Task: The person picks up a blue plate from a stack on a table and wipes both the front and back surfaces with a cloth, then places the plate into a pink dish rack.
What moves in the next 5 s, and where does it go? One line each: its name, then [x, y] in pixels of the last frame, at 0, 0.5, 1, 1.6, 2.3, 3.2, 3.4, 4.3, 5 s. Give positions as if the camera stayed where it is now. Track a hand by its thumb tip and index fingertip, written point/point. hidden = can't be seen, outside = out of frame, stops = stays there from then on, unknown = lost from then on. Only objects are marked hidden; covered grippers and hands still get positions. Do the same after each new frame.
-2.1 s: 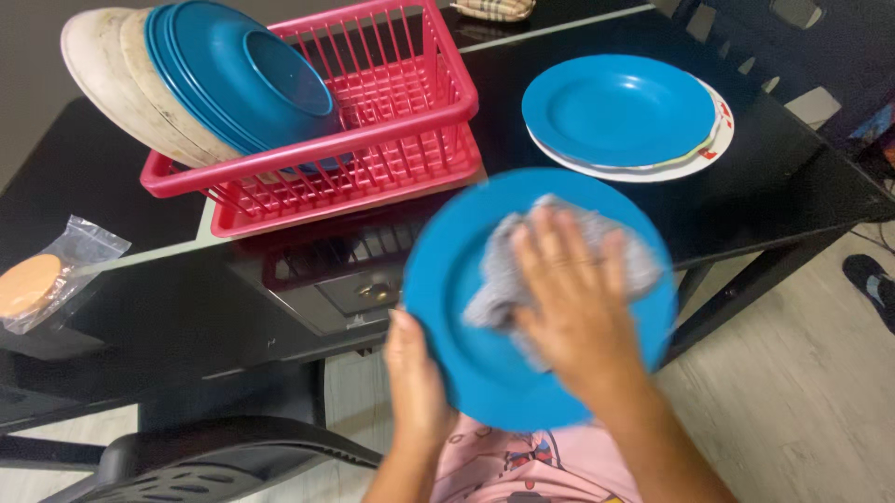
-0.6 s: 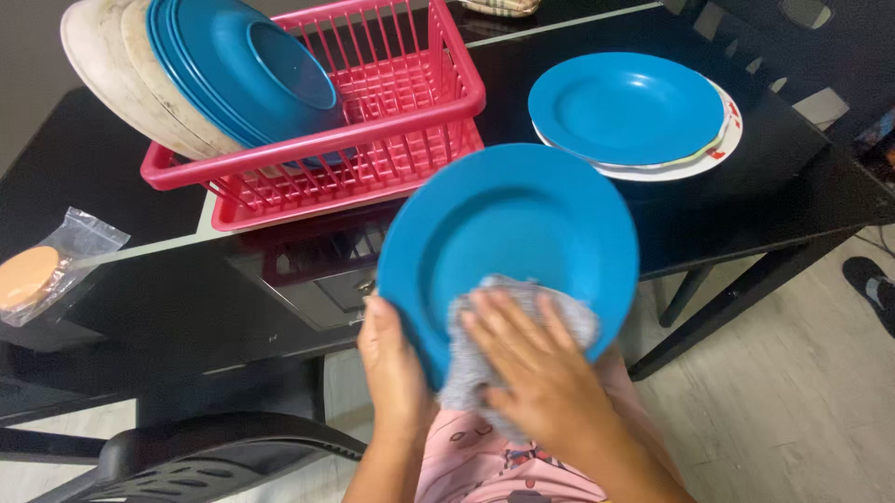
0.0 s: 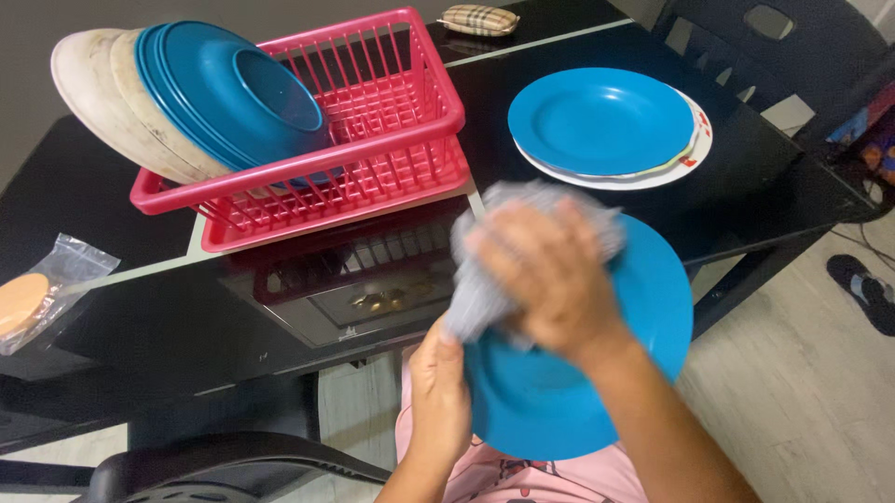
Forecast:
blue plastic plate: [571, 333] [543, 314] [538, 288] [563, 325] [549, 305] [586, 285] [585, 298] [551, 291] [539, 290]
grey cloth: [524, 254] [600, 224] [656, 291] [589, 268] [501, 284] [717, 270] [714, 281] [547, 318] [513, 287]
left hand: [448, 330]/[479, 302] [417, 322]/[450, 299] [401, 309]/[435, 288] [428, 328]/[465, 309] [418, 318]/[462, 303] [545, 439]/[532, 364] [540, 408]/[553, 377] [432, 306]/[479, 325] [430, 322]/[484, 323]
right hand: [517, 281]/[474, 234] [573, 241]/[595, 167] [644, 279]/[662, 235] [585, 290]/[614, 215] [466, 351]/[465, 269] [699, 252]/[728, 222] [700, 264]/[726, 236] [547, 355]/[579, 280] [506, 308]/[526, 229]

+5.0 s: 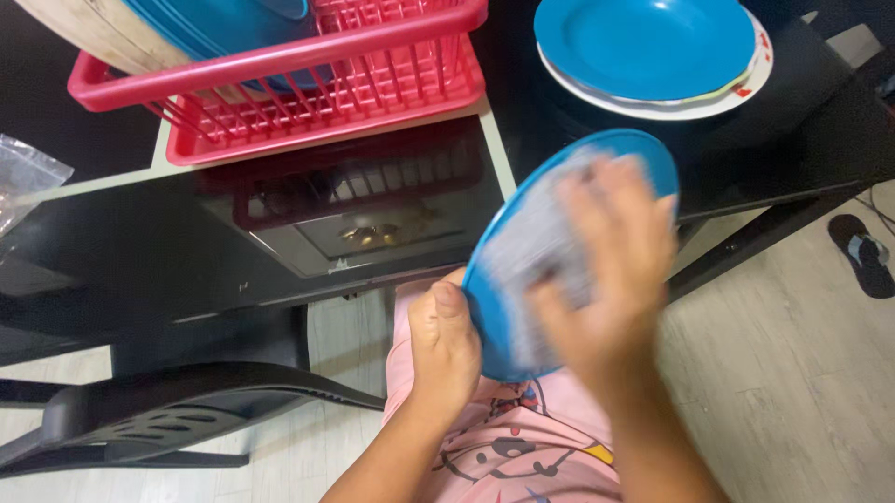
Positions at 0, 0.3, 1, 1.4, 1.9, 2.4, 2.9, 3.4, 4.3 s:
blue plastic plate: [571, 256] [564, 262] [572, 275] [580, 277] [575, 280] [573, 281] [582, 291] [585, 300] [583, 303]
grey cloth: [548, 251] [531, 272] [544, 271] [547, 275] [540, 273] [555, 274] [554, 274] [651, 252] [616, 258]
left hand: [445, 284]/[501, 287] [435, 284]/[497, 288] [448, 288]/[499, 294] [460, 298]/[505, 299] [453, 291]/[501, 300] [461, 299]/[506, 298] [464, 313]/[510, 299] [473, 315]/[510, 330] [483, 330]/[516, 332]
right hand: [536, 275]/[573, 183] [518, 294]/[547, 214] [546, 295]/[546, 224] [544, 303]/[549, 232] [537, 292]/[540, 231] [549, 288]/[565, 226] [549, 294]/[557, 223] [661, 254]/[686, 196] [636, 281]/[653, 201]

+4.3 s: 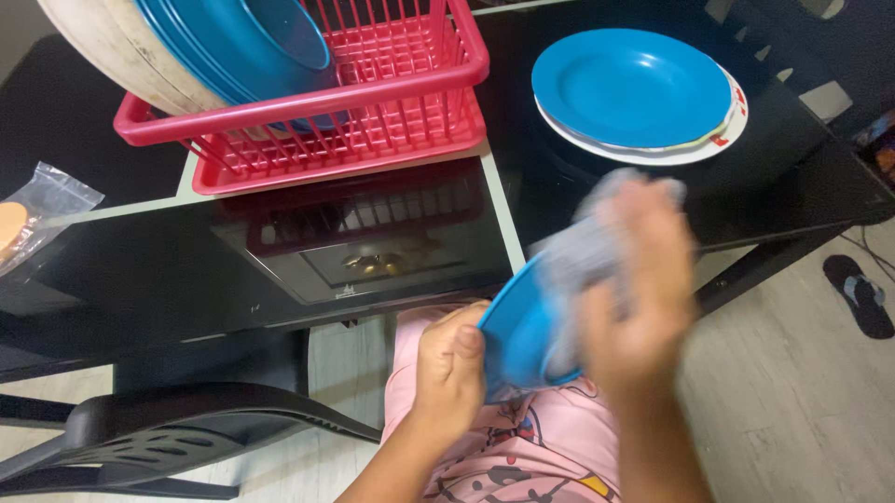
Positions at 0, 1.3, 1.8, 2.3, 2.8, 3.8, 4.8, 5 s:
blue plastic plate: [566, 305] [581, 304] [559, 337] [559, 311] [555, 293] [565, 293] [555, 360] [567, 342]
grey cloth: [594, 263] [701, 262] [587, 321] [605, 280] [682, 261] [654, 258] [581, 336] [642, 309]
left hand: [474, 329]/[506, 334] [459, 332]/[501, 327] [494, 331]/[503, 333] [473, 320]/[493, 315] [431, 320]/[469, 310] [462, 330]/[486, 323] [539, 339]/[539, 341] [512, 344]/[515, 349]
right hand: [613, 283]/[624, 211] [696, 249]/[707, 197] [580, 324]/[594, 246] [620, 276]/[621, 199] [672, 252]/[682, 195] [662, 257]/[673, 197] [581, 334]/[580, 265] [636, 311]/[641, 239]

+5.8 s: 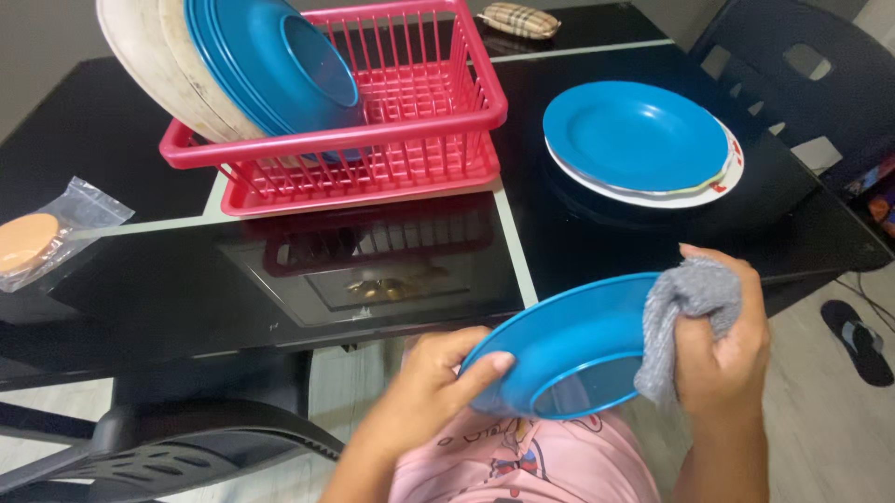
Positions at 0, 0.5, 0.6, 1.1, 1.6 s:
grey cloth: [685, 316] [672, 313] [670, 310] [628, 322] [610, 324]
left hand: [509, 362]/[509, 362] [501, 352]/[511, 353] [492, 347]/[502, 344] [498, 369]/[515, 362] [491, 368]/[508, 369]
right hand: [687, 300]/[690, 248] [665, 317]/[664, 256] [675, 307]/[677, 246] [630, 319]/[638, 249] [615, 326]/[615, 256]

